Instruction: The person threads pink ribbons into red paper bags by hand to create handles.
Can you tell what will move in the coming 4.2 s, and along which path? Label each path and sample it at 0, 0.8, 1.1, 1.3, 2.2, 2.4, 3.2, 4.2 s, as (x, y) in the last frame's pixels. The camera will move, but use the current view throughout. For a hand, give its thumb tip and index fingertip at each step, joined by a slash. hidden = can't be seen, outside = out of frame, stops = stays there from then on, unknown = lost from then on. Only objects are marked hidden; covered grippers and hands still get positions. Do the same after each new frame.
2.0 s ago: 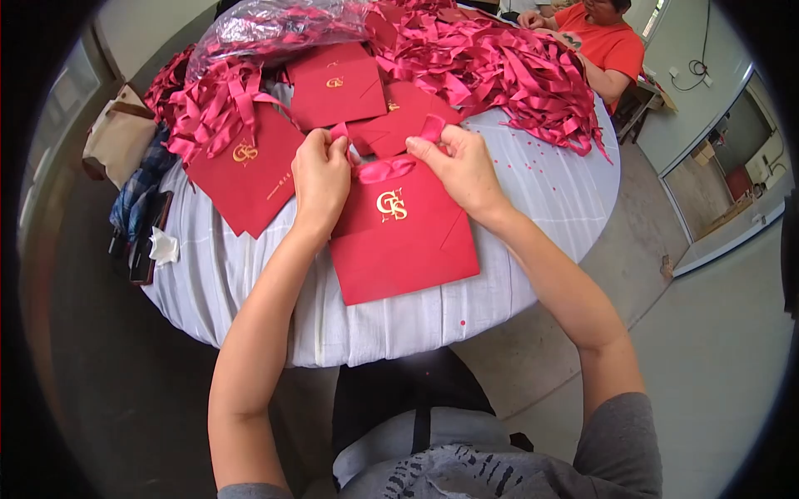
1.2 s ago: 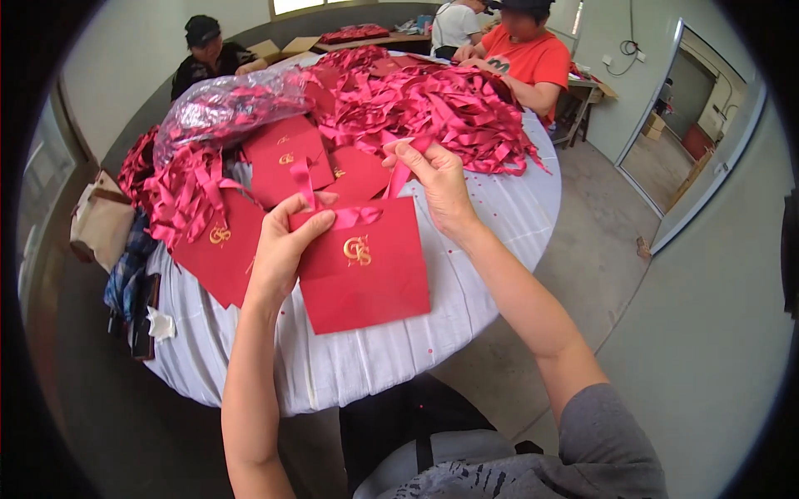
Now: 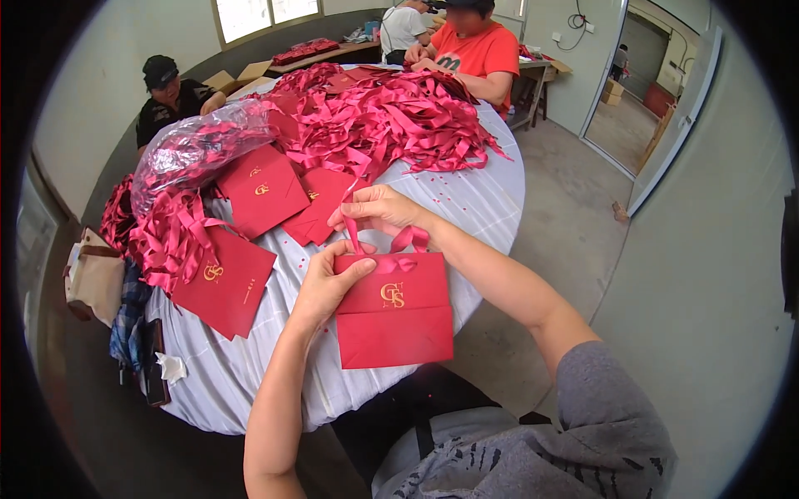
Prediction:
red paper bag with gold logo: (393, 311) (396, 287) (381, 271) (366, 267) (374, 225) (377, 269) (338, 247) (246, 239)
left hand: (375, 262)/(375, 253) (357, 241)/(357, 235) (330, 234)/(330, 232) (316, 232)/(318, 231) (406, 275)/(343, 204) (370, 269)/(341, 231) (279, 250)/(282, 215) (190, 261)/(189, 248)
right hand: (343, 208)/(331, 217) (375, 167)/(358, 204) (385, 163)/(363, 203) (380, 166)/(358, 203) (367, 191)/(352, 192) (349, 237)/(329, 220) (340, 210)/(336, 200) (377, 290)/(344, 282)

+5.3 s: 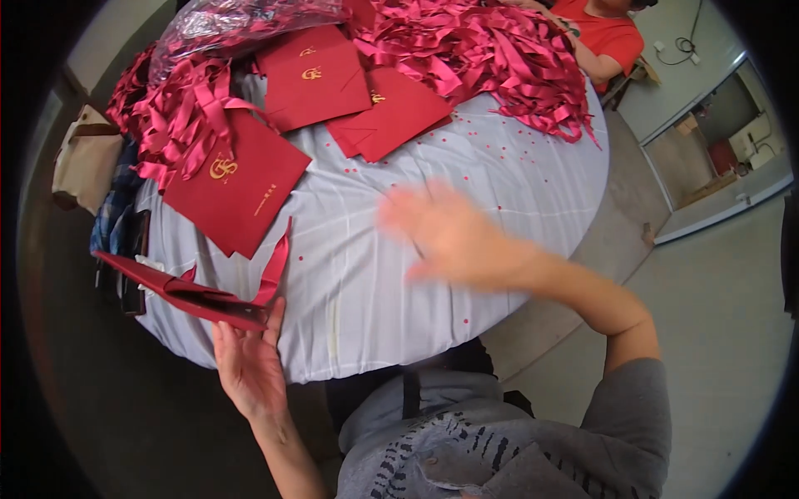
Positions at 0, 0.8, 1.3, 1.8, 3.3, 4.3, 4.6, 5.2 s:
red paper bag with gold logo: (194, 297) (192, 288) (189, 277) (183, 278) (196, 286) (431, 208) (405, 201) (391, 192)
pink satin ribbon: hidden hidden hidden hidden hidden (575, 76) (480, 124) (531, 153)
left hand: (223, 326)/(220, 291) (222, 326)/(220, 282) (215, 320)/(215, 280) (213, 320)/(216, 278) (223, 321)/(220, 281) (358, 205)/(364, 191) (295, 228)/(320, 193) (310, 202)/(328, 179)
right hand: (423, 270)/(406, 211) (528, 282)/(532, 230) (491, 261)/(497, 207) (560, 199)/(581, 175) (380, 295)/(365, 237) (570, 72)/(577, 72) (480, 143)/(484, 133) (445, 135)/(471, 142)

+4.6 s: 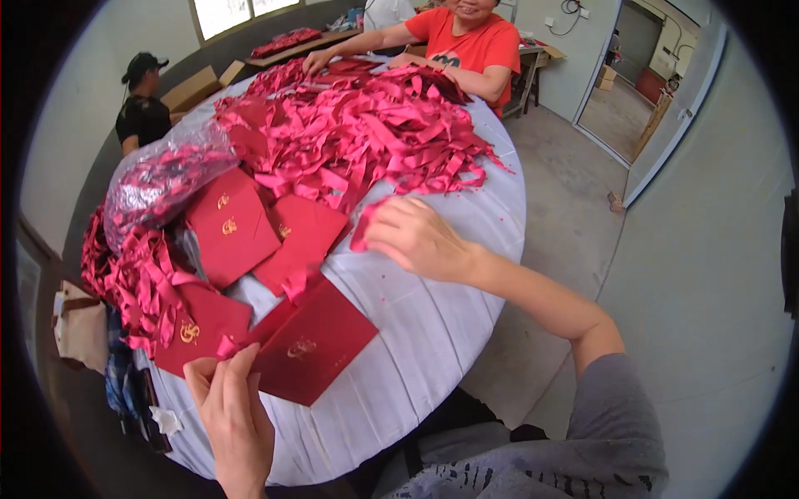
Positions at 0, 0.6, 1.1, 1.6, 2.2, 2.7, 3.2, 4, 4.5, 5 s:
red paper bag with gold logo: (310, 342) (309, 325) (278, 321) (294, 328) (296, 332) (290, 336) (289, 338) (297, 339) (291, 335) (306, 330)
pink satin ribbon: (363, 228) (430, 221) (340, 209) (314, 316) (356, 287) (357, 289) (358, 293) (363, 284) (302, 337) (334, 339)
left hand: (241, 390)/(243, 364) (240, 371)/(242, 355) (230, 323)/(226, 303) (236, 311)/(243, 298) (240, 315)/(247, 300) (253, 323)/(244, 302) (257, 332)/(250, 310) (267, 335)/(263, 302) (262, 333)/(241, 309) (273, 338)/(266, 326)
right hand: (371, 245)/(369, 235) (346, 244)/(373, 237) (326, 180)/(298, 184) (273, 306)/(263, 315) (272, 310)/(282, 319) (275, 315)/(278, 313) (281, 326)/(300, 326) (282, 317)/(292, 315) (262, 304)/(277, 295) (282, 310)/(297, 305)

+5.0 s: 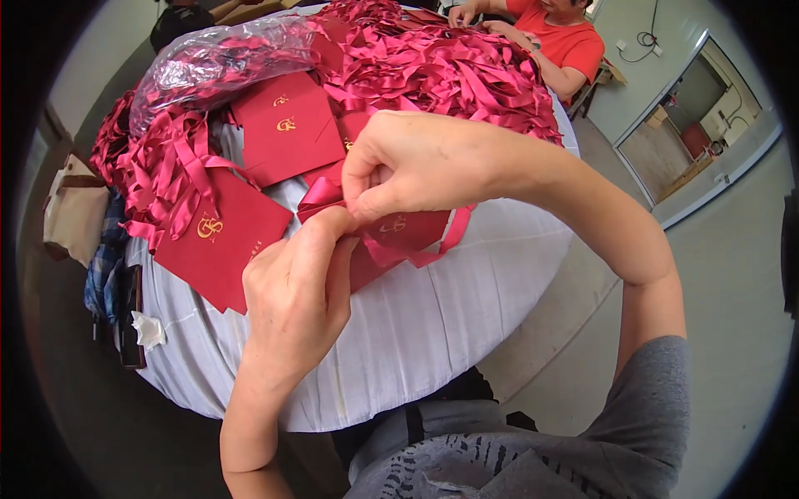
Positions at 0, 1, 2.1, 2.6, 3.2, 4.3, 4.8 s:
red paper bag with gold logo: (393, 237) (400, 223) (404, 213) (394, 222) (416, 209) (437, 225) (441, 218)
pink satin ribbon: (418, 256) (367, 229) (442, 232) (467, 206) (453, 254) (458, 266) (457, 275)
left hand: (344, 239)/(349, 220) (349, 241)/(358, 214) (353, 208)/(358, 195) (372, 177)/(366, 163) (400, 173)/(402, 161) (421, 201)/(432, 178) (421, 207)/(440, 180)
right hand: (367, 210)/(379, 212) (270, 97)/(282, 98) (507, 247)/(502, 240) (541, 214)/(540, 205) (446, 195)/(427, 210) (449, 205)/(445, 235) (446, 197)/(447, 229)

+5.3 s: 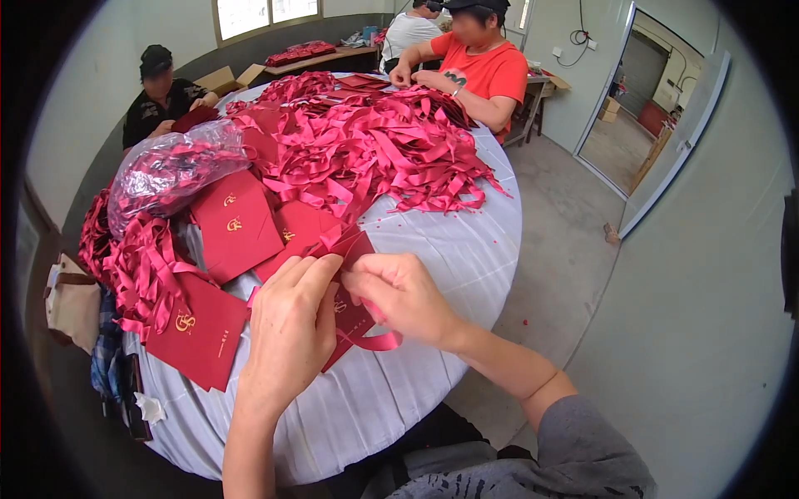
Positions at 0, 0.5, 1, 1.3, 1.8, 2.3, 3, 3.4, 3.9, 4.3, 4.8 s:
red paper bag with gold logo: (346, 306) (346, 314) (350, 301) (361, 302) (359, 311) (365, 308) (369, 305) (376, 309) (376, 307) (373, 304) (364, 312)
pink satin ribbon: (378, 339) (371, 335) (364, 318) (375, 301) (372, 315) (353, 222) (359, 251) (345, 254) (367, 234) stops
left hand: (328, 288)/(336, 263) (326, 293)/(337, 263) (336, 302)/(337, 280) (339, 298)/(333, 279) (341, 304)/(338, 293) (341, 308)/(341, 294) (365, 308)/(354, 300) (362, 305)/(354, 297) (360, 310)/(352, 302) (356, 306)/(352, 299) (343, 307)/(346, 292)
right hand: (346, 274)/(356, 301) (355, 284)/(361, 280) (365, 277)/(358, 260) (362, 281)/(367, 279) (349, 277)/(353, 277) (360, 146)/(334, 160) (369, 224)/(381, 242) (347, 254)/(343, 274) (363, 193)/(345, 217) (375, 179)/(343, 204) (348, 233)/(323, 258)

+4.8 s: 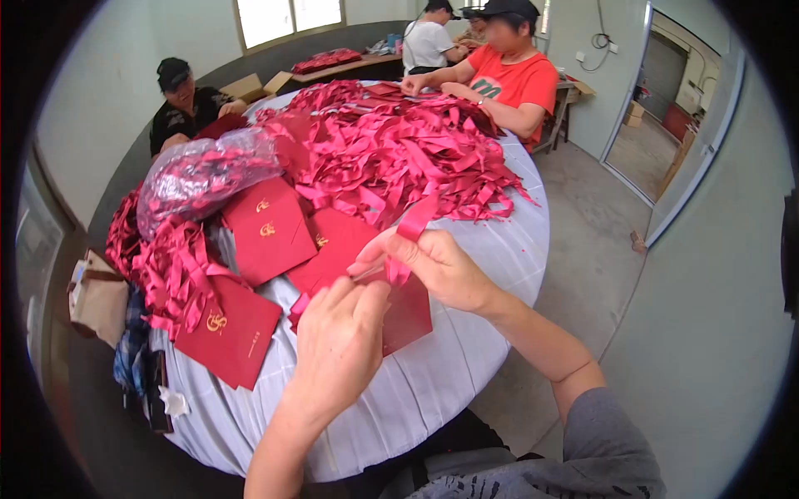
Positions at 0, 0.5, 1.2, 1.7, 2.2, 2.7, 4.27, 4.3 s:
red paper bag with gold logo: (399, 314) (371, 324) (368, 327) (366, 334) (371, 344) (371, 344) (406, 369) (405, 369)
pink satin ribbon: (406, 243) (372, 296) (366, 297) (360, 293) (359, 303) (357, 300) (379, 331) (378, 331)
left hand: (379, 309)/(382, 295) (303, 286)/(307, 302) (343, 276)/(319, 281) (304, 253)/(294, 264) (279, 267)/(287, 295) (314, 290)/(328, 285) (356, 323)/(334, 294) (355, 324)/(332, 294)
right hand: (386, 238)/(361, 261) (386, 223)/(370, 247) (383, 237)/(370, 251) (383, 256)/(369, 252) (398, 265)/(370, 256) (381, 252)/(369, 262) (333, 297)/(338, 285) (331, 297)/(335, 284)

